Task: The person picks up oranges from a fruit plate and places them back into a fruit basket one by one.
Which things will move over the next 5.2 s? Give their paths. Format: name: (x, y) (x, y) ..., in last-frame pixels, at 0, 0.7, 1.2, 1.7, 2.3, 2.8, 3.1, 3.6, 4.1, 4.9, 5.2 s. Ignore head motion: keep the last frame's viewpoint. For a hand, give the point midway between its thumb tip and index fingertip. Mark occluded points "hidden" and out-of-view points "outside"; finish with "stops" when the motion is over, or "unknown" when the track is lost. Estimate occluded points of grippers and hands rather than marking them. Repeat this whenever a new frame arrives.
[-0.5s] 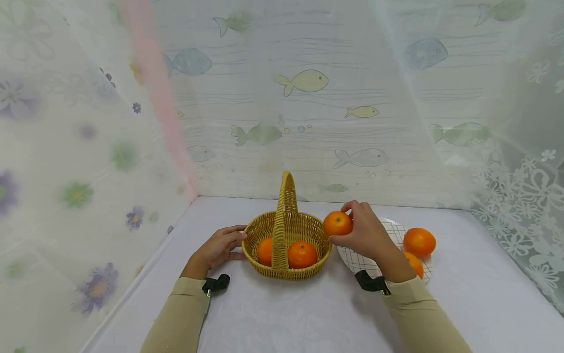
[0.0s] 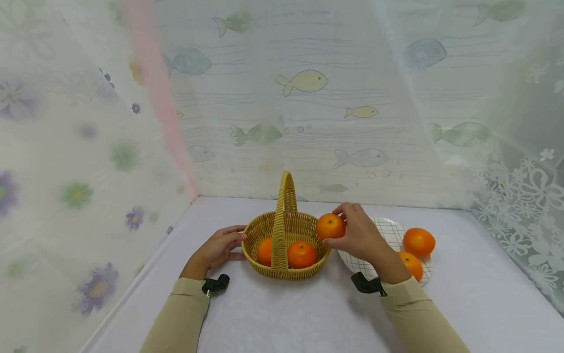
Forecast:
orange: (330, 227) (321, 232) (317, 234) (314, 240) (311, 244) stops
right hand: (326, 229) (317, 233) (314, 236) (310, 242) (308, 246) (308, 246) (308, 246) (308, 247) (309, 246) (329, 245) (349, 249)

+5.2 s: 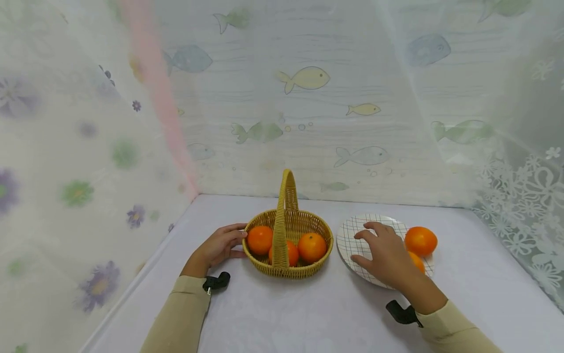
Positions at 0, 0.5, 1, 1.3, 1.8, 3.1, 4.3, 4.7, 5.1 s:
orange: (415, 264) (415, 264) (415, 264) (405, 264) (406, 266) (386, 257) (349, 243) (344, 238) (336, 233)
right hand: (351, 248) (374, 255) (385, 256) (390, 258) (392, 259) (372, 247) (340, 233) (335, 230) (327, 227)

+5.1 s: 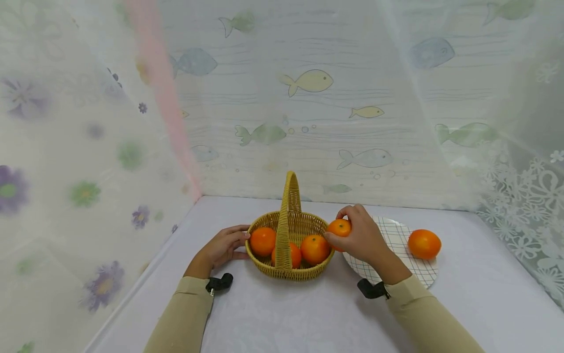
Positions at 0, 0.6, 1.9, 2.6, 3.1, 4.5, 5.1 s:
orange: (340, 233) (334, 228) (323, 221) (314, 227) (312, 232) stops
right hand: (329, 228) (323, 224) (312, 218) (304, 223) (303, 227) (311, 232) (341, 235)

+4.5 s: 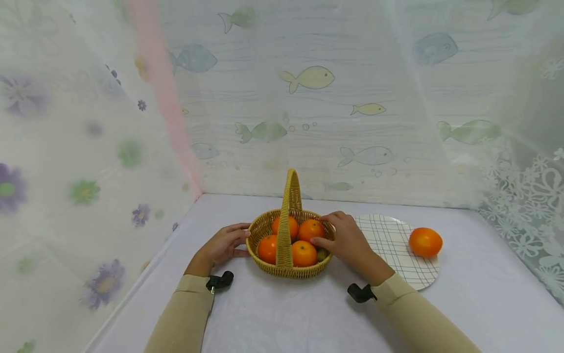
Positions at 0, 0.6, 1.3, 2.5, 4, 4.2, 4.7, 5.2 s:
orange: (426, 242) (426, 242) (426, 242) (420, 238) (407, 226) (404, 226) (386, 228) (366, 224)
right hand: (312, 231) (342, 233) (371, 229) (414, 238) (399, 225) (396, 224) (381, 227) (361, 225)

